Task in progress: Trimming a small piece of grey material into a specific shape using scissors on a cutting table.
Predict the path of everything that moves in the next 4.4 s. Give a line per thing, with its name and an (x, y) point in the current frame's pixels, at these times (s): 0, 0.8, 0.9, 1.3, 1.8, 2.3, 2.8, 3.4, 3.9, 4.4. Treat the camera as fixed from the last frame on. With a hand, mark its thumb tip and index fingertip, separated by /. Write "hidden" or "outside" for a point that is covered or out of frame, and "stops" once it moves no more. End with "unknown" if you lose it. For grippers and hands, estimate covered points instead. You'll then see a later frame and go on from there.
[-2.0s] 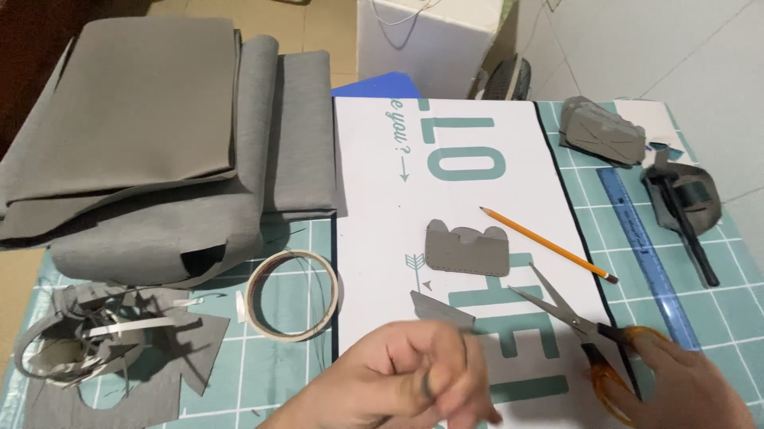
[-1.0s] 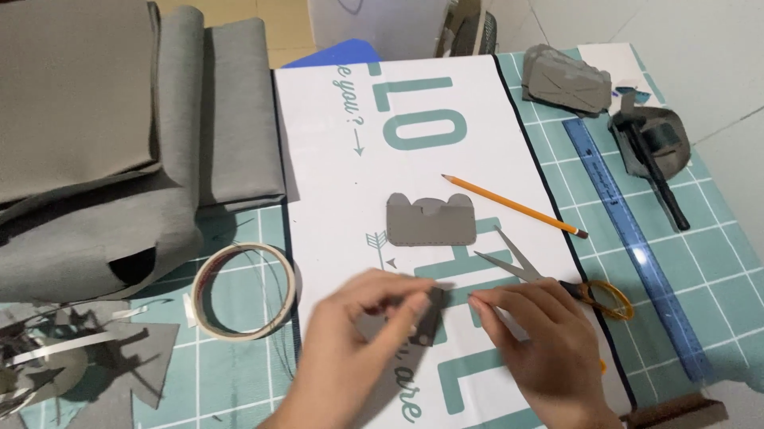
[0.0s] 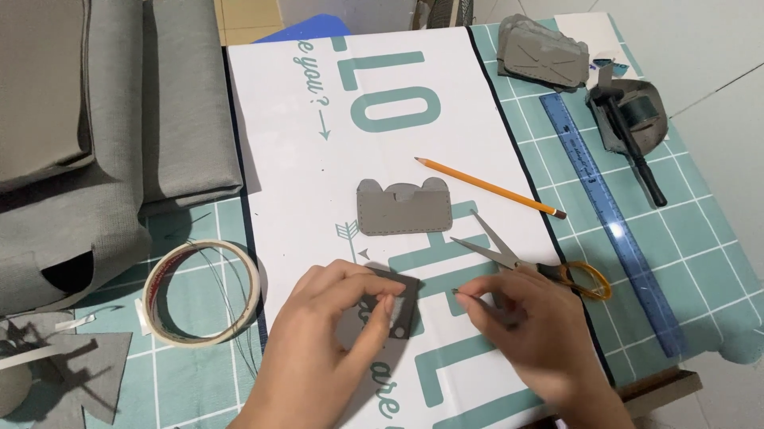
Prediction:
grey offcut with punched hole: (395, 303) (398, 303) (397, 303) (397, 300) (384, 298) (435, 243) (401, 272) (153, 387) stops
small grey disc: (455, 291) (456, 276) (439, 272) stops
left hand: (389, 302)/(404, 294) (392, 304)/(405, 303) (391, 303)/(402, 300) (391, 311)/(377, 267) (331, 258)/(343, 234) (359, 251)/(356, 263) (213, 374)/(217, 365) (140, 398)/(140, 382) (410, 308)/(408, 301) (429, 280)/(439, 266)
right hand: (466, 301)/(468, 304) (462, 284)/(464, 278) (453, 281)/(459, 271) (437, 311)/(438, 280) (414, 300)/(416, 296) (461, 274)/(469, 270) (421, 303)/(426, 286) (214, 398)/(212, 357) (455, 290)/(455, 273) (442, 279)/(444, 286)

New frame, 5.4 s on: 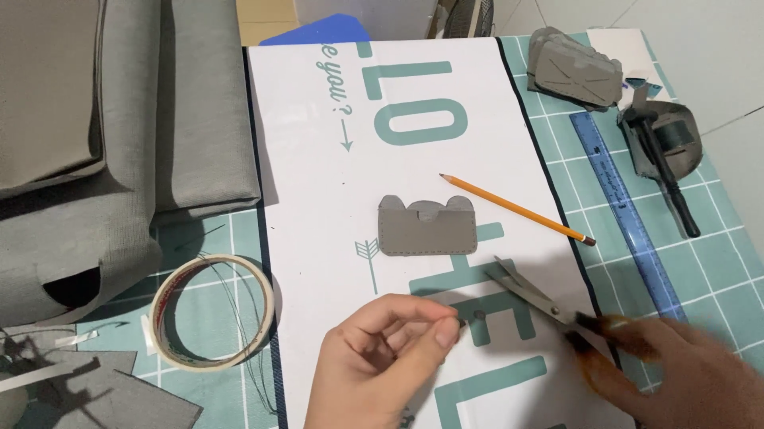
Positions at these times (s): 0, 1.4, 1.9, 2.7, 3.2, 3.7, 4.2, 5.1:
orange-handled scissors: (555, 312) (474, 358) (474, 354) (484, 353) (481, 360) stops
small grey disc: (461, 322) (451, 322) (450, 318) (454, 310) (451, 309) (460, 316) (456, 316) (454, 314)
left hand: (452, 327)/(451, 319) (457, 312)/(455, 320) (452, 314)/(447, 324) (447, 314)/(447, 317) (448, 316)/(445, 312) (455, 323)/(449, 324) stops
right hand: (586, 357)/(613, 334) (455, 369)/(442, 386) (464, 376)/(458, 387) (491, 364)/(479, 379) (480, 373)/(473, 401) (481, 375)/(480, 408) (488, 385)/(480, 414) (484, 405)/(480, 413)

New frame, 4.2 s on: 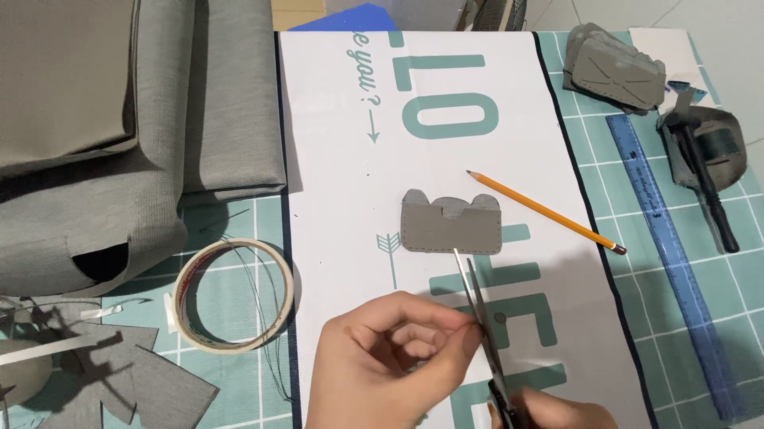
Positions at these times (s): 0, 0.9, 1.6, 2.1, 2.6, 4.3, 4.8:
small grey disc: (479, 324) (478, 322) (473, 316) (478, 324) (484, 323) (485, 351) (482, 341)
left hand: (475, 331)/(471, 328) (472, 330)/(471, 321) (466, 321)/(464, 312) (469, 323)/(465, 318) (484, 339)/(474, 329) (484, 362)/(466, 371) (480, 351)/(462, 356)
right hand: (499, 392)/(489, 421) (493, 412)/(489, 420) (498, 416)/(496, 425) outside/(500, 424) unknown

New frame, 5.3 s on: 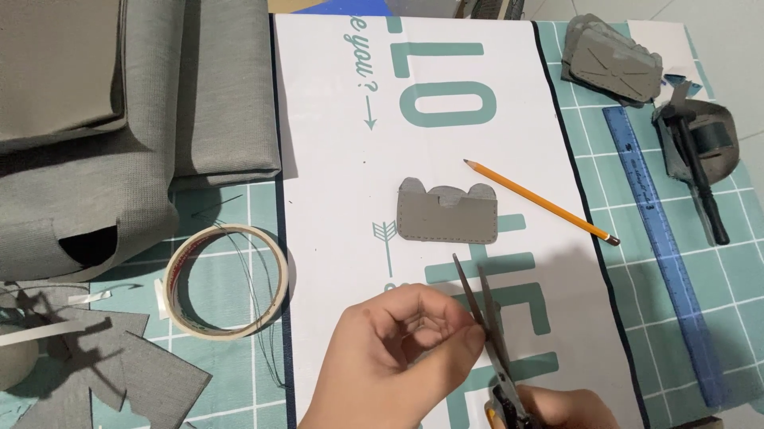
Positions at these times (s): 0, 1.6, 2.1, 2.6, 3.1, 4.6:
orange-handled scissors: (501, 375) hidden (503, 378) (517, 364) (600, 301) (502, 375)
small grey disc: (481, 328) (484, 330) (483, 335) (486, 336) (507, 347) (490, 342)
left hand: (480, 333)/(470, 344) (481, 337)/(473, 345) (481, 340)/(468, 351) (481, 336)/(469, 351) (500, 343)/(497, 356) (486, 341)/(471, 360)

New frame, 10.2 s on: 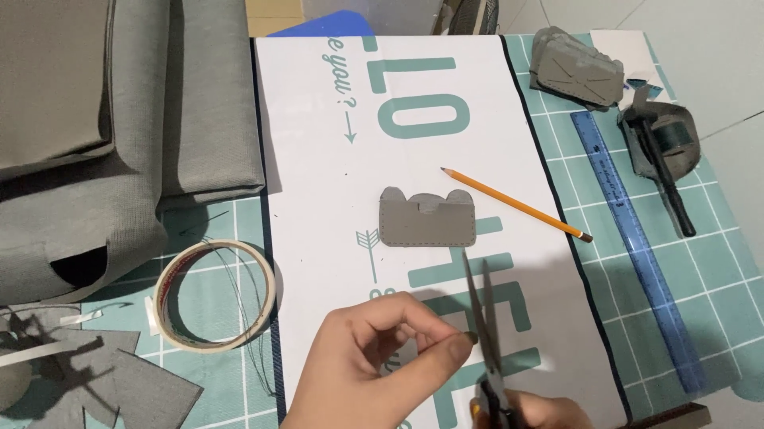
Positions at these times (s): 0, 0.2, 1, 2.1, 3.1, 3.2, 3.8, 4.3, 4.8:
orange-handled scissors: (492, 372) (544, 355) (587, 294) (584, 306) (631, 318) stops
small grey disc: (472, 338) (476, 339) (492, 358) (451, 271) hidden hidden hidden hidden hidden
grey bear-shaped card holder: (427, 219) (427, 219) (427, 219) (427, 219) (427, 219) (427, 219) (424, 220) (439, 267) (425, 233)
left hand: (470, 339)/(462, 355) (473, 341)/(464, 357) (494, 364)/(505, 342) (444, 277)/(430, 261) (413, 230)/(407, 224) (410, 230)/(401, 228) (393, 211)/(386, 219) (413, 302)/(425, 288) (286, 421)/(262, 419)
right hand: (490, 426)/(476, 416) (477, 407)/(472, 405) (514, 354)/(513, 344) (598, 355)/(612, 317) (482, 331)/(486, 306) (483, 326)/(490, 307) (466, 225)/(459, 234) (467, 287)/(464, 284) (458, 299)/(436, 285)

